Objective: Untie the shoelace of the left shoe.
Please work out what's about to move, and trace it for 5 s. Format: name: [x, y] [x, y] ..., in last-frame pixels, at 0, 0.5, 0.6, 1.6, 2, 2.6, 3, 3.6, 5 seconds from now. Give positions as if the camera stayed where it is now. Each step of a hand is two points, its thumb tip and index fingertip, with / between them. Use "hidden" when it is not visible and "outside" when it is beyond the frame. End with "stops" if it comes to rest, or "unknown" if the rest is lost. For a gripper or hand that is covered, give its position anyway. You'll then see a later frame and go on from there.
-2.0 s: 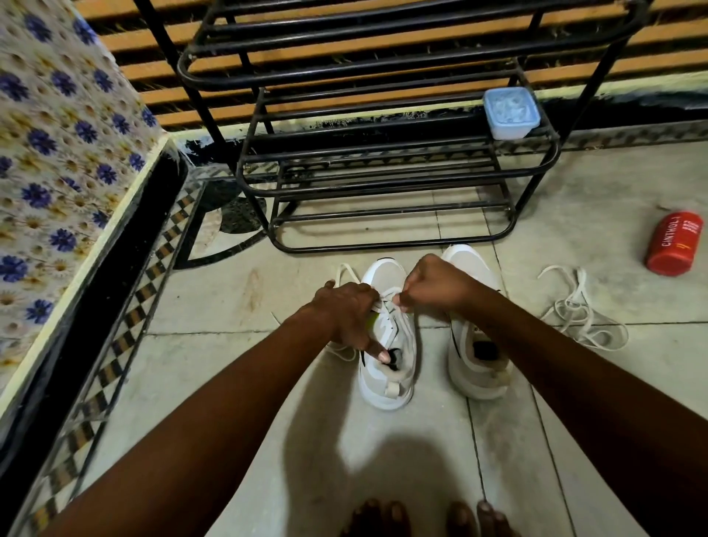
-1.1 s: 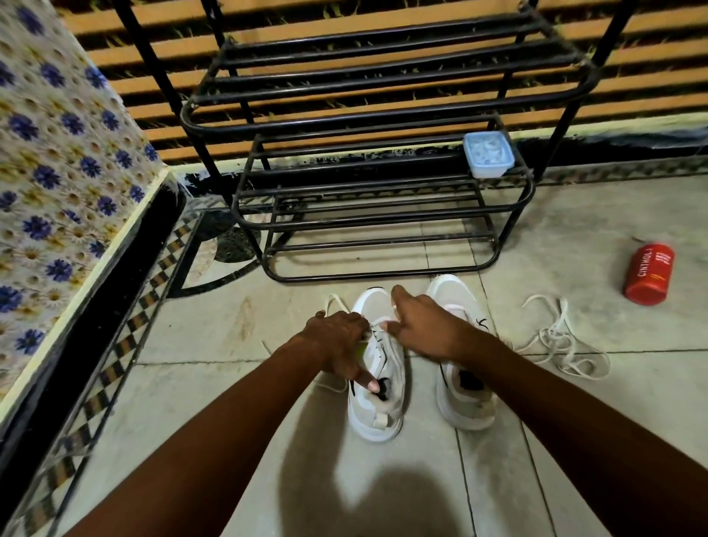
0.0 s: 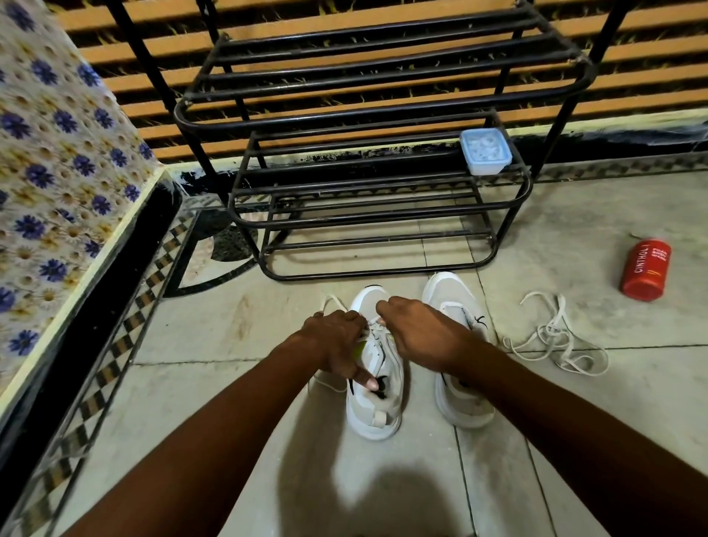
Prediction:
white shoelace: [377, 324] [382, 321] [386, 316] [397, 323] [379, 325] [379, 324] [380, 334] [365, 324] [391, 328]
left hand: [378, 388]/[364, 330] [378, 388]/[363, 328] [377, 386]/[363, 325] [375, 386]/[363, 320] [376, 384]/[364, 323] [378, 336]/[368, 321] [370, 331]/[376, 325] [339, 311]/[338, 312] [376, 320]/[382, 318]
right hand: [394, 325]/[386, 322] [414, 295]/[401, 297] [416, 278]/[410, 284] [407, 260]/[410, 284] [393, 311]/[403, 309] [398, 345]/[397, 318] [386, 363]/[391, 346] [401, 369]/[399, 352] [404, 366]/[402, 332]

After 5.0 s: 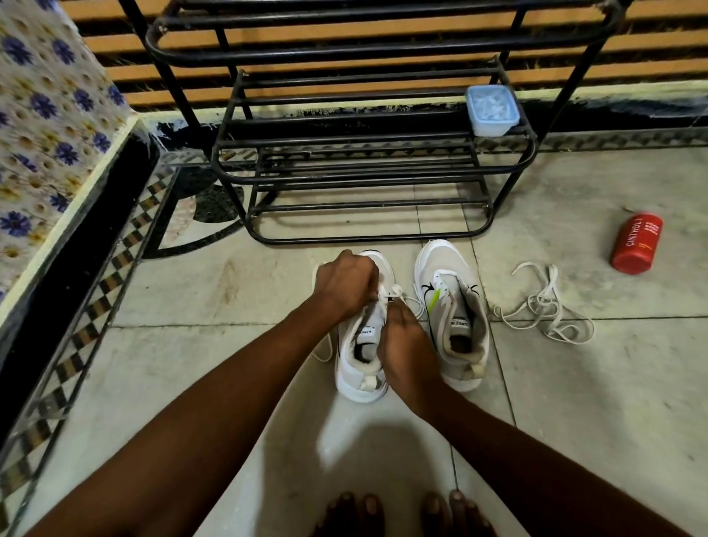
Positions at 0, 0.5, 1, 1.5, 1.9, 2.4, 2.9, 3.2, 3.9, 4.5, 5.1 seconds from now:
white shoelace: [383, 295] [331, 278] [358, 281] [369, 289] [354, 287] [357, 289] [318, 283] [318, 285] [347, 287] [359, 292] [360, 293]
left hand: [368, 286]/[374, 284] [294, 252]/[298, 232] [344, 258]/[344, 264] [368, 283]/[363, 278] [330, 268]/[337, 253] [350, 278]/[342, 287] [375, 302]/[380, 283] [366, 291]/[375, 294] [328, 282]/[329, 267] [373, 341]/[369, 279] [376, 347]/[366, 285]
right hand: [396, 332]/[395, 299] [396, 336]/[394, 321] [395, 330]/[392, 314] [393, 332]/[391, 314] [393, 331]/[391, 317] [388, 346]/[390, 325] [387, 332]/[386, 313] [391, 332]/[391, 308] [379, 311]/[378, 282] [375, 286]/[365, 287] [371, 288]/[369, 290]

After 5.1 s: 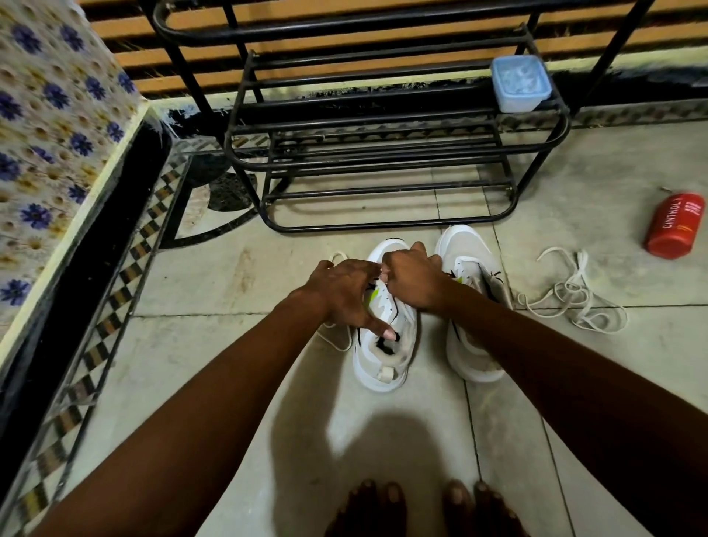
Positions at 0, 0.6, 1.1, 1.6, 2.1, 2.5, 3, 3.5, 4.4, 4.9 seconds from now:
white shoelace: [379, 281] [387, 280] [389, 281] [396, 280] [397, 274] [393, 280] [404, 276] [395, 281] [403, 281] [419, 270]
right hand: [391, 276]/[388, 278] [390, 272]/[395, 283] [390, 270]/[398, 281] [416, 271]/[411, 283] [415, 263]/[406, 263] [398, 285]/[417, 286] [422, 248]/[422, 256] [424, 283]/[405, 275] [425, 283]/[429, 283] [431, 234]/[423, 252]

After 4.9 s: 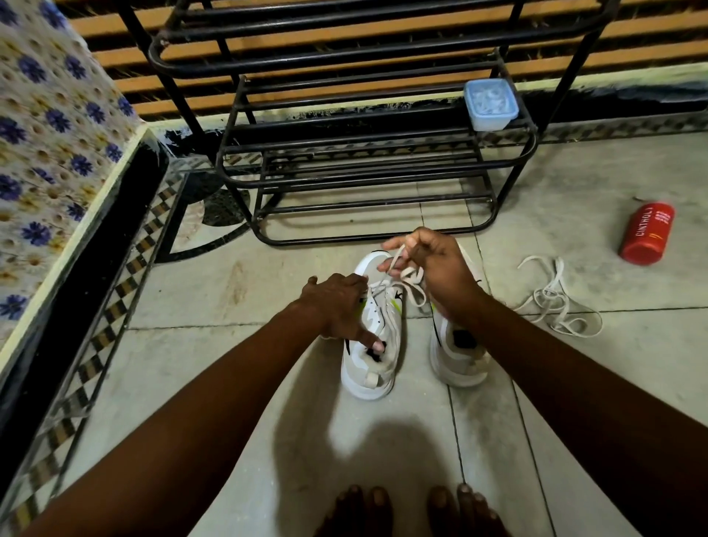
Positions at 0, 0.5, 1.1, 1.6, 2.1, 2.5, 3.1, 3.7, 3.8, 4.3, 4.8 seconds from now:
white shoelace: [399, 279] [384, 292] [401, 280] [379, 291] [397, 286] [376, 292] [371, 290] [339, 271] [339, 278] [353, 291] [344, 270]
left hand: [382, 348]/[367, 282] [383, 349]/[367, 278] [382, 347]/[366, 281] [383, 346]/[365, 283] [385, 339]/[366, 281] [350, 301]/[362, 293] [355, 274]/[354, 275] [304, 230]/[315, 225] [318, 236]/[326, 237] [352, 264]/[354, 263] [318, 256]/[332, 257]
right hand: [410, 245]/[403, 262] [405, 298]/[410, 296] [405, 255]/[405, 262] [405, 296]/[404, 296] [408, 293]/[402, 284] [392, 324]/[392, 308] [380, 327]/[365, 297] [382, 334]/[365, 300] [384, 331]/[365, 300] [384, 332]/[368, 301] [386, 337]/[367, 303]

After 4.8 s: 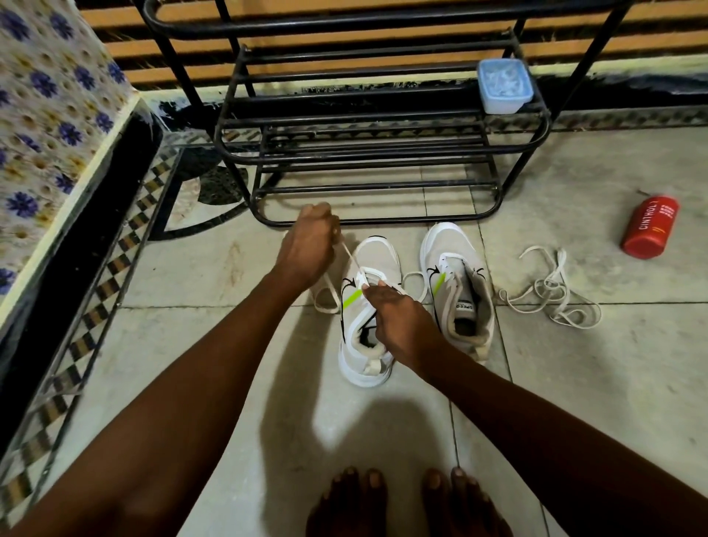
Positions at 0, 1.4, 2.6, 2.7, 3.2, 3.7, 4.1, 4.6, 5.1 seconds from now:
white shoelace: [345, 254] [339, 257] [335, 268] [347, 268] [342, 264] [344, 270] [338, 270] [356, 271] [333, 288]
left hand: [319, 239]/[333, 240] [325, 199]/[334, 217] [330, 237]/[339, 238] [346, 266]/[350, 266] [330, 260]/[342, 259] [359, 267]/[350, 275] [340, 263]/[337, 273] [343, 264]/[339, 271] [324, 279]/[328, 277]
right hand: [385, 322]/[367, 289] [383, 313]/[367, 286] [376, 309]/[367, 288] [372, 305]/[368, 290] [369, 306]/[364, 290] [368, 306]/[367, 289] [365, 316]/[367, 286] [386, 320]/[385, 282] [390, 305]/[389, 285]

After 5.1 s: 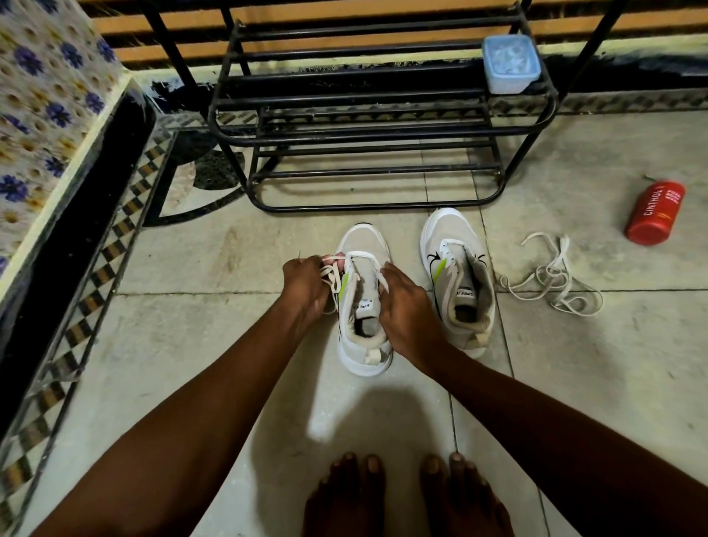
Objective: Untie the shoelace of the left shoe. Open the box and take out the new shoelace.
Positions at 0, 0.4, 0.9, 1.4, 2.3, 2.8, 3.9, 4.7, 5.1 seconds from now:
white shoelace: [332, 275] [333, 263] [342, 259] [340, 250] [364, 245] outside outside outside outside
left hand: [323, 266]/[327, 264] [326, 248]/[335, 244] [348, 264]/[353, 264] [329, 256]/[333, 250] [356, 231]/[359, 236] [508, 204]/[524, 187] [554, 295]/[559, 283] [534, 277]/[539, 263] [533, 195]/[538, 186]
right hand: [389, 292]/[388, 272] [393, 300]/[393, 268] [392, 296]/[395, 267] [392, 295]/[395, 269] [384, 279]/[386, 236] [512, 245]/[517, 244] [584, 309]/[576, 305] [589, 310]/[582, 297] [580, 223]/[566, 207]

